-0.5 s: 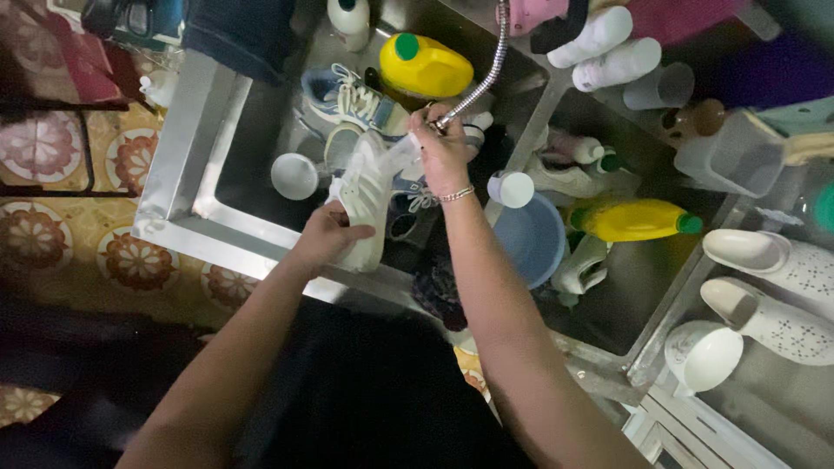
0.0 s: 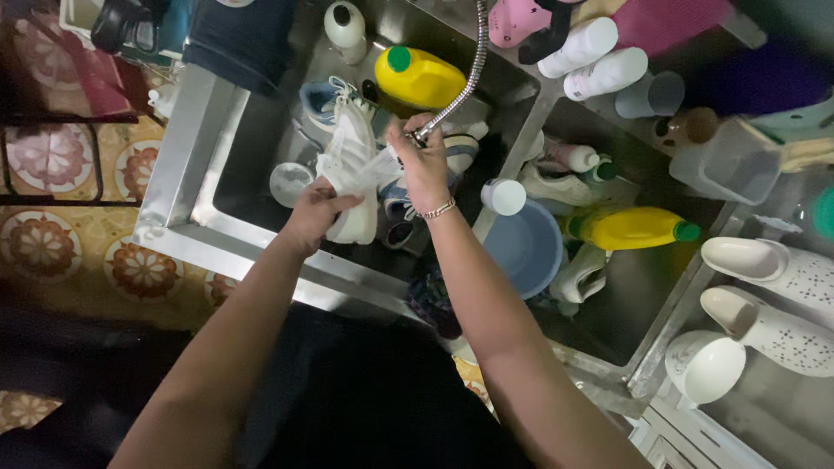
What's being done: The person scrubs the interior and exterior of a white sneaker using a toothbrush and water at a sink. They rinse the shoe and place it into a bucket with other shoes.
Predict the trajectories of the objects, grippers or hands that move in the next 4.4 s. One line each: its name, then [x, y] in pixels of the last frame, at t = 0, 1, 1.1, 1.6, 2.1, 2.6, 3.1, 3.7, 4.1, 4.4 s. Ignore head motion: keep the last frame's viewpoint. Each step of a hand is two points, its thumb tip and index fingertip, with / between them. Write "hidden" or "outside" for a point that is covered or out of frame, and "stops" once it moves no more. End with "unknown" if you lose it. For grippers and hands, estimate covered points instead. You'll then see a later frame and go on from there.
white sneaker with grey stripes: [351, 175] [342, 174] [334, 172] [317, 152] [326, 152] [333, 155] [269, 57] [324, 105] [378, 211] [481, 409]
flexible chrome faucet sprayer: [461, 96] [460, 83] [448, 76] [421, 52] [411, 61] [411, 61] [411, 61] [411, 61] hidden hidden
left hand: [359, 199]/[359, 184] [340, 232]/[343, 218] [330, 234]/[332, 223] [303, 239]/[295, 233] [301, 221]/[302, 209] [278, 165]/[304, 159] [279, 110]/[314, 106] [323, 114]/[355, 124] [385, 314]/[383, 287] outside
right hand: [394, 132]/[409, 129] [420, 125]/[431, 120] [415, 120]/[419, 116] [410, 103]/[411, 101] [476, 13]/[485, 0] outside [394, 363]/[399, 348] [356, 465]/[373, 455] [479, 455]/[486, 434] outside/[493, 443]

